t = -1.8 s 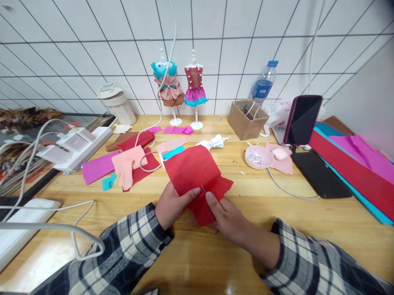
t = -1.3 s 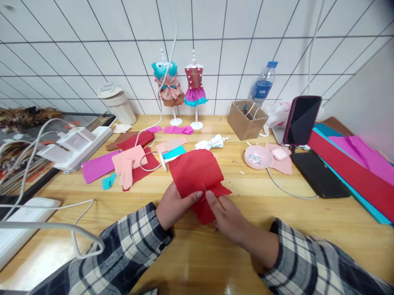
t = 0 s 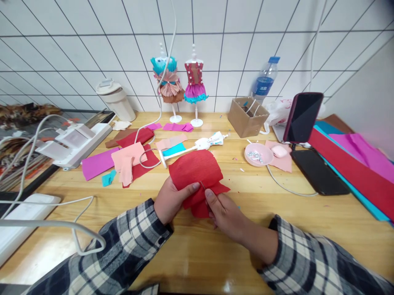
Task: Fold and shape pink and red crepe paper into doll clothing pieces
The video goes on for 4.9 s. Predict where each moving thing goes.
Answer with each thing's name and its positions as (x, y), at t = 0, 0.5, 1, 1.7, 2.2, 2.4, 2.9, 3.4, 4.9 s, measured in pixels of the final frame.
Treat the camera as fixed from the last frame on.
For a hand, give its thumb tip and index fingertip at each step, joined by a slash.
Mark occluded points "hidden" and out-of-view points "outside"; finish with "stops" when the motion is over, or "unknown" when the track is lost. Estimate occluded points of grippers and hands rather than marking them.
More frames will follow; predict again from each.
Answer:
long red crepe paper strip: (196, 175) (197, 176) (199, 177) (198, 178) (198, 178) (199, 180) (199, 181) stops
left hand: (199, 184)/(199, 174) (200, 184)/(199, 174) (203, 187)/(199, 172) (196, 183)/(195, 165) (200, 183)/(194, 165) (201, 186)/(196, 166) (201, 186)/(195, 165) (199, 182)/(195, 166) (204, 187)/(198, 175)

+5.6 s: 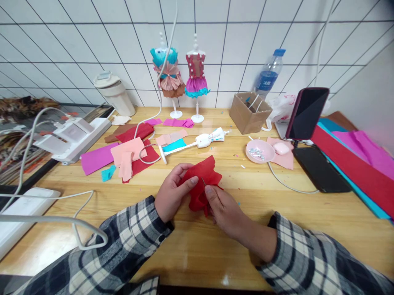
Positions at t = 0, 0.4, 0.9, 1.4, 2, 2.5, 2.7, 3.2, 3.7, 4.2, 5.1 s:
long red crepe paper strip: (198, 182) (197, 185) (193, 186) (194, 187) (196, 188) (197, 187) (196, 188) (199, 192) (199, 193) (201, 195) (203, 194)
left hand: (199, 179)/(194, 169) (199, 179)/(193, 174) (200, 180)/(191, 171) (198, 179)/(189, 169) (201, 181)/(192, 171) (202, 181)/(192, 170) (201, 181)/(193, 170) (204, 184)/(198, 173) (204, 183)/(198, 172) (205, 181)/(200, 182) (201, 178)/(196, 179)
right hand: (206, 187)/(205, 205) (206, 188)/(205, 208) (204, 188)/(205, 202) (207, 183)/(212, 199) (206, 185)/(211, 199) stops

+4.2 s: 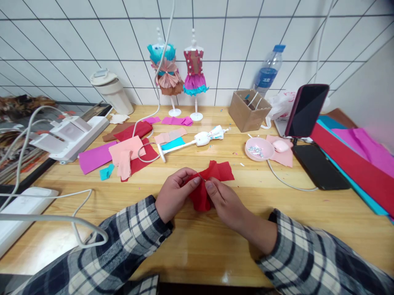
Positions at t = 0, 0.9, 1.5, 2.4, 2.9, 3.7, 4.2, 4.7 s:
long red crepe paper strip: hidden hidden (183, 180) (186, 196) (193, 212) stops
small red crepe paper piece: hidden (219, 169) (218, 180) (234, 163) stops
black thread snips: (205, 181) (205, 180) (221, 170) (215, 191) (208, 199) (232, 179) (246, 168) (246, 168)
narrow pink crepe paper strip: (124, 161) (124, 161) (124, 161) (124, 161) (122, 160) (182, 192) (196, 196) (183, 220)
left hand: (203, 179)/(199, 180) (199, 176)/(195, 177) (172, 157)/(170, 159) (168, 179)/(168, 160) (130, 170)/(118, 175) (166, 190)/(170, 188) (173, 201)/(184, 201) (169, 216)/(182, 237)
right hand: (206, 182)/(208, 196) (206, 179)/(209, 195) (222, 173)/(219, 167) (225, 191)/(210, 194) (216, 194)/(202, 196) (233, 162)/(233, 155) (215, 186)/(211, 187) (189, 241)/(178, 222)

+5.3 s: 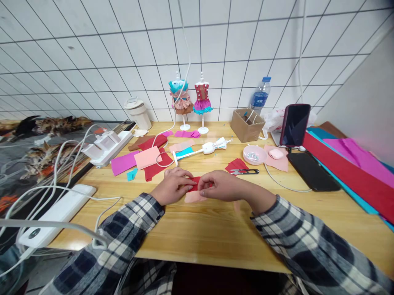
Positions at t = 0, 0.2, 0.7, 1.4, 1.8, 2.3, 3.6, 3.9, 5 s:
narrow pink crepe paper strip: (195, 197) (192, 193) (191, 196) (192, 195) (193, 195) (205, 194) (226, 188) (229, 187) (229, 187)
left hand: (191, 186)/(195, 184) (187, 180)/(191, 181) (187, 190)/(189, 188) (190, 190)/(189, 187) (190, 193)/(188, 187) (189, 192)/(188, 186) (219, 217)/(223, 187) (219, 218)/(225, 188) (221, 223)/(223, 189)
right hand: (204, 193)/(202, 195) (198, 191)/(196, 191) (199, 195)/(198, 193) (200, 192)/(203, 190) (197, 193)/(201, 189) (223, 190)/(223, 187) (227, 186)/(229, 181) (234, 184)/(235, 179) (236, 177)/(231, 175)

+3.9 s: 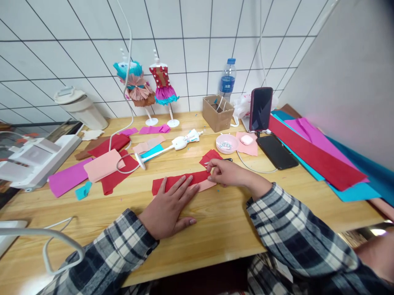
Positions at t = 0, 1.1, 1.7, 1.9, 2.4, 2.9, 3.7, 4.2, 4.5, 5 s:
narrow pink crepe paper strip: (203, 186) (204, 187) (187, 194) (184, 194) (156, 208) (159, 229) (174, 221) stops
thin white tape roll: (128, 163) (128, 163) (128, 163) (128, 163) (128, 163) (128, 163) (113, 153) (171, 178) stops
left hand: (196, 220)/(200, 186) (198, 225)/(199, 187) (179, 218)/(180, 187) (178, 218)/(177, 184) (160, 192)/(162, 189) (131, 171)/(136, 169) (101, 167)/(108, 165) (175, 194)/(179, 190) (178, 196)/(183, 193) (176, 194)/(179, 192)
right hand: (209, 180)/(209, 174) (210, 172)/(205, 171) (206, 186)/(202, 187) (208, 184)/(201, 181) (175, 209)/(174, 201) (178, 223)/(177, 218) (185, 193)/(185, 190) (179, 192)/(178, 177) (180, 191)/(181, 178) (184, 187)/(189, 174)

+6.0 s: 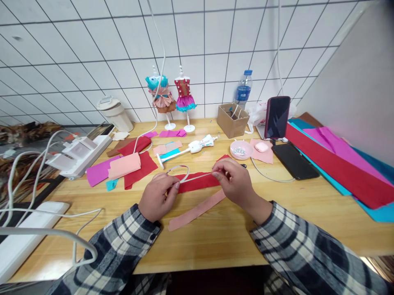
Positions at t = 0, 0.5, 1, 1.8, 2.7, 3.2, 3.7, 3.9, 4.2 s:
thin white tape roll: (177, 175) (136, 163) (142, 170) stops
white tape strip: (198, 176) (203, 169) (201, 188) (186, 190) (180, 186) (176, 194) stops
left hand: (179, 184)/(180, 188) (144, 172)/(142, 163) (173, 186)/(179, 183) (182, 196)/(179, 201) (171, 186)/(172, 189) (172, 195)/(175, 192) stops
right hand: (215, 172)/(214, 175) (218, 171)/(220, 173) (215, 183)/(221, 180) (195, 182)/(202, 177) (180, 185)/(180, 189) (174, 192)/(180, 196) stops

